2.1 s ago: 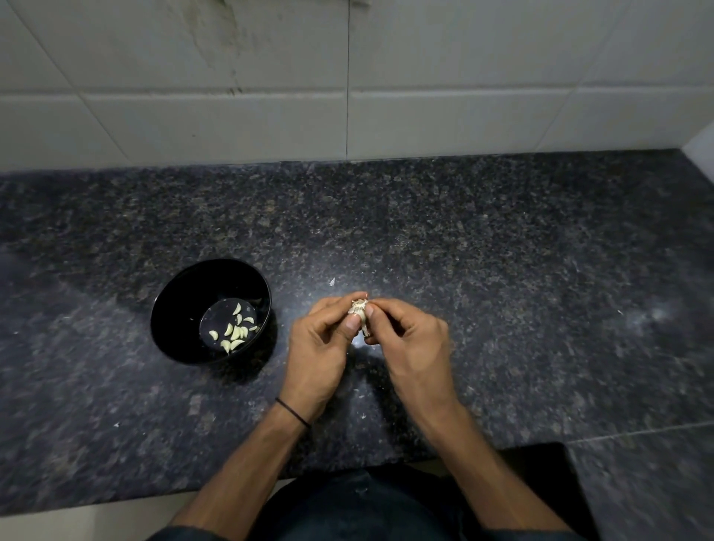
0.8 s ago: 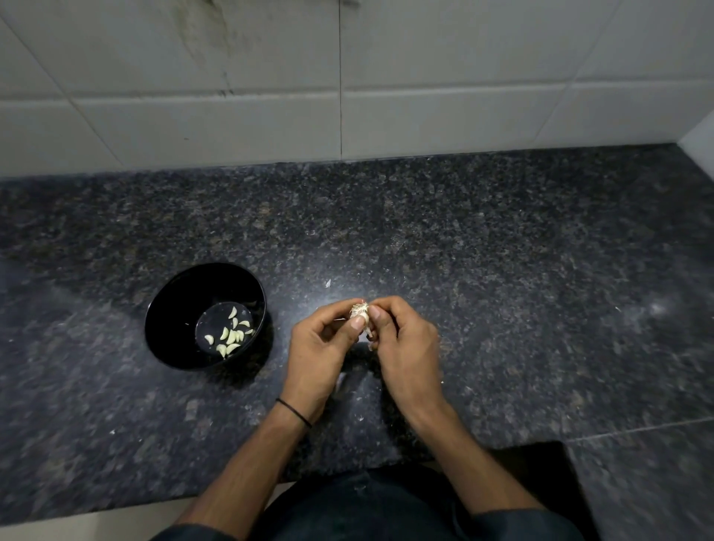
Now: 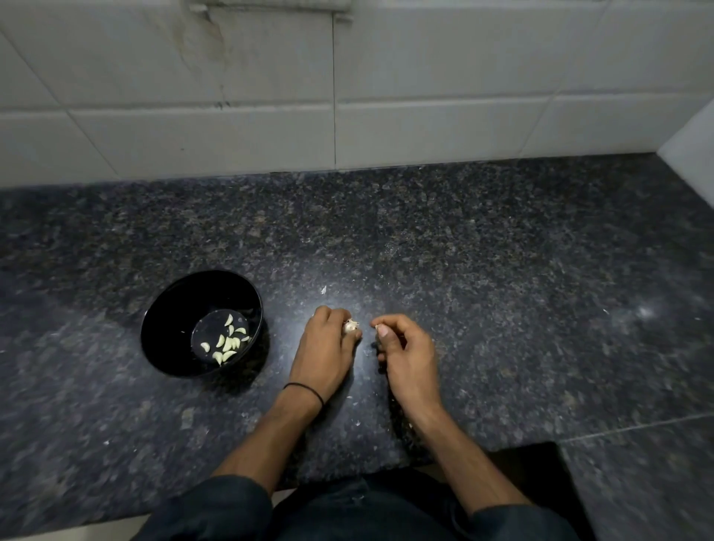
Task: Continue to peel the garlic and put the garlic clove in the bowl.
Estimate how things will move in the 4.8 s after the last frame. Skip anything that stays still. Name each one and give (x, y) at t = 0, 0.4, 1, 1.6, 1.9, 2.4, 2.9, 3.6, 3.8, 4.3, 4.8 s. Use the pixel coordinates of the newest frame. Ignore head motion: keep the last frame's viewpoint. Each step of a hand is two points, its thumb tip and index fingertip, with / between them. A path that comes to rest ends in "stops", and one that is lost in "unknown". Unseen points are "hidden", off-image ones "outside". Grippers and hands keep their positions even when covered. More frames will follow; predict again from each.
small garlic clove: (376, 328) (376, 336) (368, 348) (365, 348) (369, 347) (370, 345) (370, 343) (368, 338) (370, 338) stops
left hand: (356, 329)/(350, 324) (358, 344)/(348, 317) (363, 350)/(362, 356) (362, 354)/(367, 356) (357, 348)/(358, 357) (365, 347)/(370, 355) (361, 342)/(365, 352) (355, 343)/(357, 352) (357, 341)/(360, 348) (366, 339)/(367, 346) (365, 337)/(368, 347)
right hand: (383, 328)/(372, 324) (386, 331)/(383, 332) (372, 340)/(366, 349) (372, 343)/(370, 344) (370, 347)/(361, 356) (377, 337)/(375, 342) (374, 334)/(371, 338) (377, 333)/(371, 340) (379, 334)/(373, 339) (378, 338)/(374, 341) (384, 338)/(380, 347)

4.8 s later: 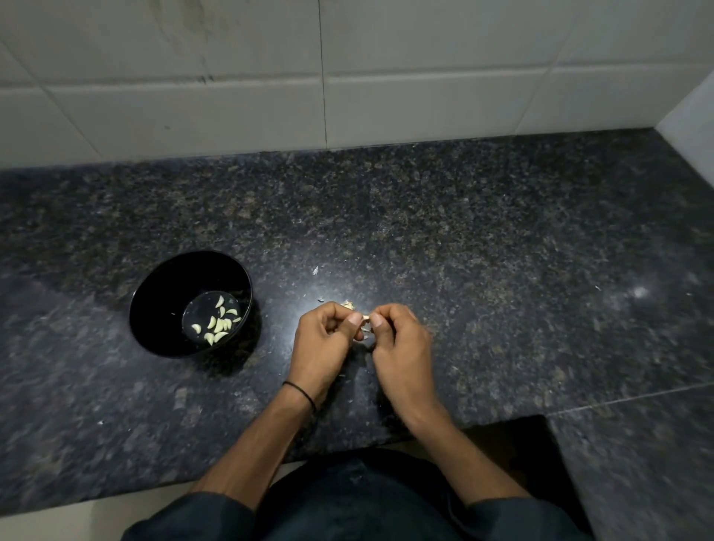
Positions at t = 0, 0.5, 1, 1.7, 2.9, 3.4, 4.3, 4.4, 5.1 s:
left hand: (357, 316)/(360, 326) (356, 317)/(366, 326) (351, 317)/(352, 330) (353, 325)/(357, 334) (361, 322)/(361, 331) (364, 328)/(361, 340) (364, 324)/(371, 330) (362, 327)/(370, 329) (355, 327)/(365, 324)

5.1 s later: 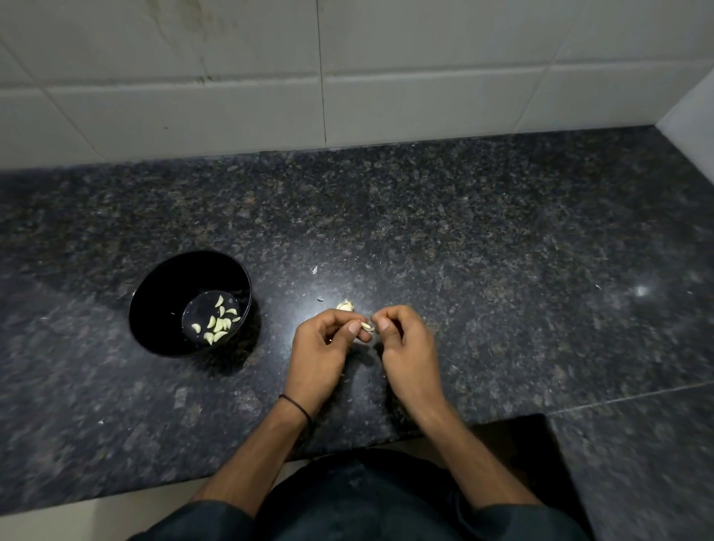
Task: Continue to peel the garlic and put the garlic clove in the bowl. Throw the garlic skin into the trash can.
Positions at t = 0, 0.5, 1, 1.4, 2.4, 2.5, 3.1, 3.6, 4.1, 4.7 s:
small garlic clove: (366, 327) (363, 325) (364, 331) (354, 331) (312, 335) (308, 336) (301, 334) stops
papery garlic skin: hidden hidden hidden (373, 331) (361, 328) hidden hidden hidden hidden (453, 423)
left hand: (354, 326)/(364, 324) (355, 325)/(360, 321) (357, 328)/(361, 342) (354, 327)/(343, 356) (311, 338)/(309, 339) (304, 338)/(303, 340) (293, 373)/(298, 363) (306, 387)/(305, 369) (315, 384)/(318, 377) (362, 391)/(369, 389)
right hand: (381, 319)/(375, 325) (369, 325)/(369, 325) (373, 329)/(371, 334) (379, 332)/(375, 336) (376, 338)/(365, 313) (358, 351)/(349, 324) (370, 376)/(359, 371) (393, 395)/(360, 374) (380, 379)/(366, 373) (448, 425)/(455, 410)

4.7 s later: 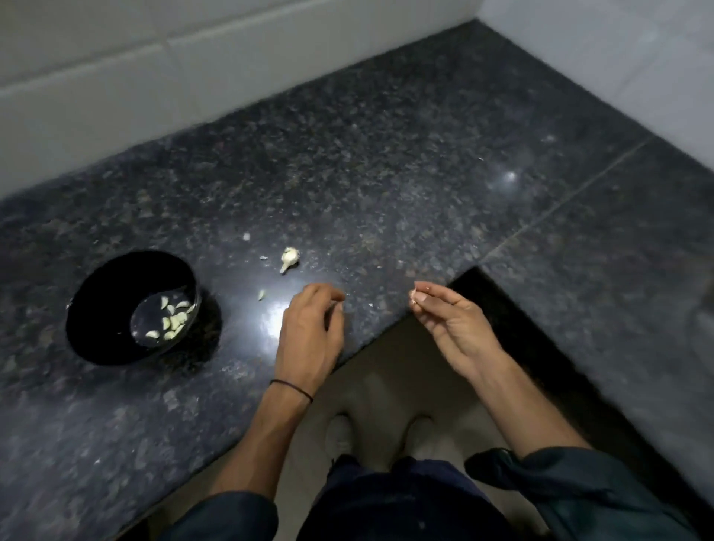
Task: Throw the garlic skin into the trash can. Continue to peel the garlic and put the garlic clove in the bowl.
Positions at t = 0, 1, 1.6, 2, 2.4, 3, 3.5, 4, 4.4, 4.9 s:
small garlic clove: (261, 294) (261, 294) (261, 294) (261, 294) (261, 294) (261, 294) (261, 294) (261, 294) (263, 293) (183, 301)
papery garlic skin: (414, 294) outside hidden hidden hidden hidden hidden hidden hidden hidden
left hand: (334, 306)/(339, 303) outside outside outside outside (474, 486)/(488, 478) (308, 329)/(321, 321) (262, 301)/(254, 289) (253, 292)/(259, 289) (173, 306)/(173, 299)
right hand: (411, 297)/(412, 284) outside outside outside outside (532, 513)/(526, 491) (378, 325)/(362, 313) (312, 251)/(310, 255) (309, 248)/(302, 251) (310, 250)/(301, 252)

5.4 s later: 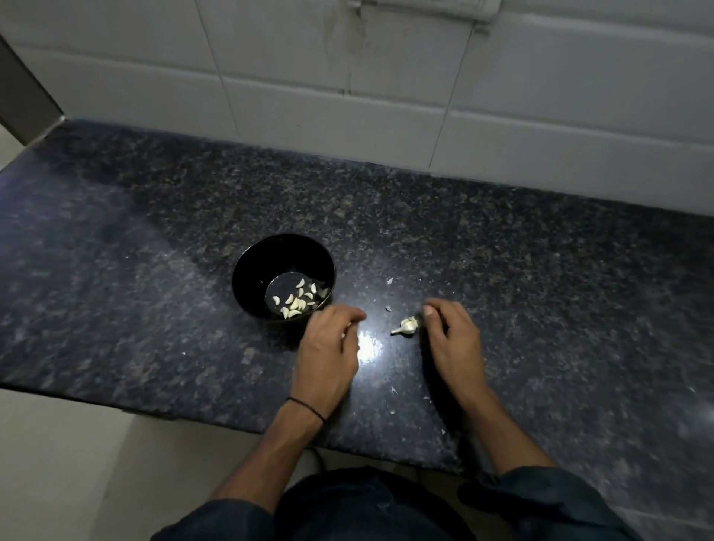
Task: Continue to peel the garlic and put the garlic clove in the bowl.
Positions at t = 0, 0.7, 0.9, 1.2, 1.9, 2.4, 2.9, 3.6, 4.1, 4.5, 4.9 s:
garlic bulb with stem: (408, 326) (410, 333) (409, 333) (412, 336) (418, 301) stops
small garlic clove: hidden hidden hidden hidden (391, 317) (419, 332) (428, 338) (431, 340) (433, 335) stops
left hand: (347, 325)/(359, 317) (409, 334)/(404, 329) (401, 324)/(399, 325) (402, 325)/(400, 326) (383, 322)/(391, 317) (407, 333)/(420, 331) (415, 335)/(428, 335) (419, 337)/(432, 337) (422, 334)/(432, 332) (423, 330)/(428, 341) (421, 329)/(419, 341)
right hand: (430, 311)/(423, 309) (419, 329)/(413, 325) (417, 330)/(414, 328) (419, 334)/(415, 334) (434, 299)/(434, 288) (427, 333)/(419, 336) (429, 337)/(425, 343) (431, 338)/(429, 347) (438, 336)/(435, 343) (437, 335)/(435, 346) (437, 324)/(435, 341)

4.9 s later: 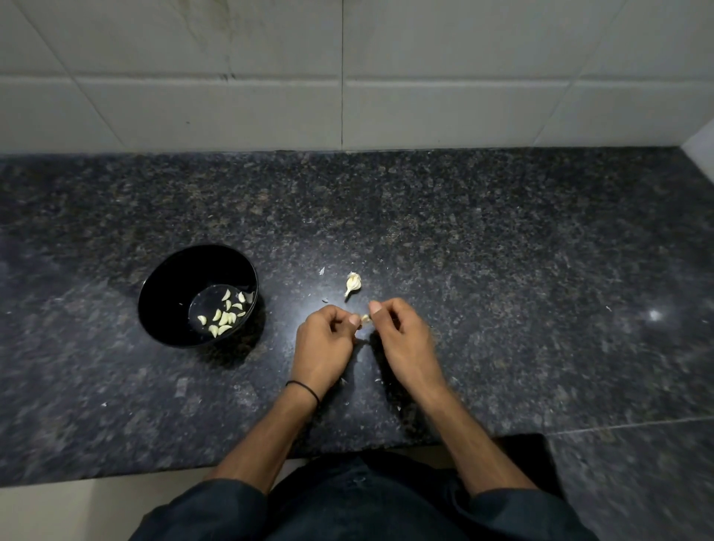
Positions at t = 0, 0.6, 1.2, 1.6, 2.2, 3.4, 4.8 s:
small garlic clove: (365, 319) (358, 315) (360, 318) (361, 320) (363, 320) (353, 330) (355, 325)
left hand: (358, 314)/(358, 327) (348, 307)/(351, 323) (355, 312)/(358, 329) (358, 315)/(361, 331) (359, 314)/(357, 334) (347, 323)/(352, 314) (348, 324)/(353, 321)
right hand: (372, 306)/(373, 323) (364, 308)/(364, 320) (367, 308)/(372, 330) (365, 307)/(373, 335) (368, 305)/(382, 337) (357, 323)/(368, 324) (365, 322)/(359, 332)

